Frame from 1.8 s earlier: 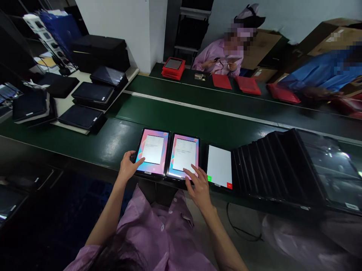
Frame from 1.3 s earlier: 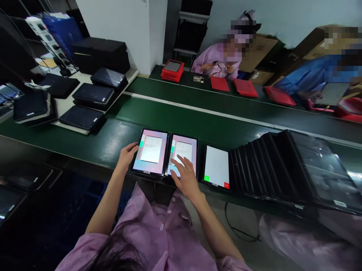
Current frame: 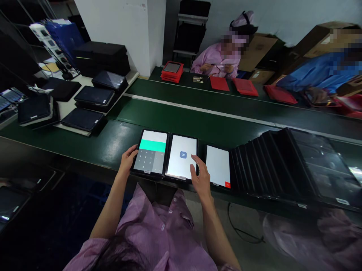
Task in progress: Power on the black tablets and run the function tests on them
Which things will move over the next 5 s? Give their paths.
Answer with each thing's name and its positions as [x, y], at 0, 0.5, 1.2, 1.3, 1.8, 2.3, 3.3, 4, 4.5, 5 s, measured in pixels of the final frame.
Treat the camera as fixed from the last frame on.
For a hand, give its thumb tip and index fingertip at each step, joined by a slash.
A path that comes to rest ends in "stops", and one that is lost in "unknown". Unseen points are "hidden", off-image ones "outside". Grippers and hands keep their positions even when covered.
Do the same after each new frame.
left hand: [138, 150]/[138, 146] [154, 140]/[142, 129] [161, 144]/[148, 131] [163, 145]/[150, 131] [144, 148]/[140, 141] [142, 149]/[139, 142] [161, 144]/[147, 131] [142, 135]/[141, 137] stops
right hand: [192, 166]/[192, 156] [193, 159]/[191, 151] [192, 158]/[190, 151] [195, 158]/[192, 152] [180, 165]/[176, 157] [174, 164]/[171, 156] [194, 158]/[192, 152] [195, 149]/[198, 141] [196, 145]/[201, 138] [195, 143]/[200, 137]

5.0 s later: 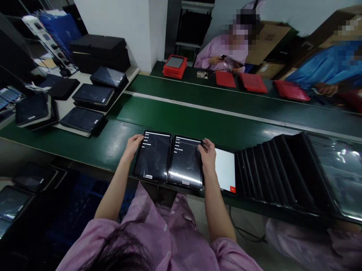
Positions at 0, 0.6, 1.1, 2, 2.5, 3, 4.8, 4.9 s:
right hand: [199, 145]/[204, 138] [202, 146]/[204, 139] [198, 147]/[204, 138] [202, 146]/[204, 139] [201, 147]/[204, 139] [197, 145]/[204, 137] [196, 152]/[205, 143] [195, 152]/[204, 143]

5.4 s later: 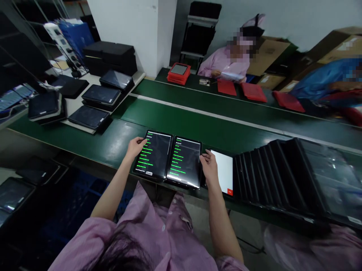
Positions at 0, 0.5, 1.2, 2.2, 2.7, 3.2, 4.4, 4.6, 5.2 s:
black tablet: [153, 154] [155, 154] [170, 150] [228, 169] stops
black tablet: [184, 162] [185, 161] [193, 162] hidden hidden hidden hidden hidden hidden
black tablet: hidden hidden hidden [153, 156] [154, 155] [154, 155] [146, 156] stops
black tablet: hidden hidden hidden [184, 161] [184, 161] [184, 161] [174, 160] [171, 158] [170, 158]
left hand: [147, 140]/[146, 141] [147, 139]/[144, 138] [163, 136]/[162, 137] [172, 141]/[172, 137] [173, 143]/[173, 139] [171, 139]/[172, 135] [132, 152]/[136, 153] [128, 154]/[131, 153] [131, 156]/[128, 150]
right hand: [201, 155]/[206, 149] [202, 162]/[202, 158] [203, 161]/[204, 156] [239, 169]/[235, 168] [231, 165]/[234, 160] [188, 154]/[199, 146] [184, 160]/[188, 154] [178, 160]/[187, 151] [186, 167]/[191, 156]

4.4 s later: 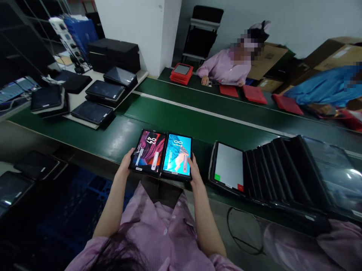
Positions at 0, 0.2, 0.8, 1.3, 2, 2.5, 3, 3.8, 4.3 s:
left hand: [135, 148]/[139, 149] [131, 149]/[134, 148] [135, 151]/[131, 146] [131, 155]/[132, 154] [138, 168]/[132, 153] [141, 157]/[133, 151] [139, 156]/[132, 151] [134, 149]/[134, 146] [134, 150]/[134, 147]
right hand: [188, 156]/[191, 151] [182, 156]/[190, 148] [189, 164]/[195, 153] [199, 162]/[200, 154] [170, 175]/[165, 168] [176, 170]/[170, 164] [174, 169]/[170, 163] [172, 171]/[167, 164] [165, 166]/[162, 156]

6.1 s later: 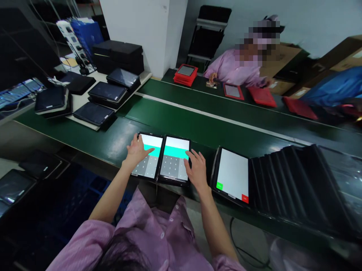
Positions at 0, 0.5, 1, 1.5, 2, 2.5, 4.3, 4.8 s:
left hand: [155, 148]/[143, 135] [157, 148]/[145, 136] [139, 149]/[135, 144] [138, 152]/[133, 144] [151, 148]/[140, 136] [142, 142]/[136, 138] [133, 133]/[137, 137] [139, 137]/[141, 139]
right hand: [184, 159]/[184, 152] [185, 159]/[184, 153] [173, 165]/[170, 157] [167, 164]/[164, 157] [186, 160]/[185, 153] [191, 163]/[186, 158] [191, 153]/[193, 146] [187, 146]/[190, 138]

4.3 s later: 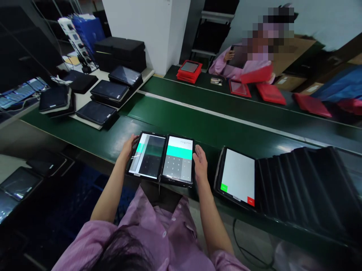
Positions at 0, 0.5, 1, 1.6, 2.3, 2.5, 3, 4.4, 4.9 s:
left hand: [135, 133]/[140, 137] [141, 137]/[143, 138] unknown
right hand: [194, 153]/[197, 146] [190, 146]/[194, 138] [190, 144]/[192, 137] [193, 142]/[193, 138] [196, 144]/[193, 138] [197, 144]/[193, 138] [196, 144]/[193, 138] [190, 142]/[192, 138] [191, 141]/[192, 138]

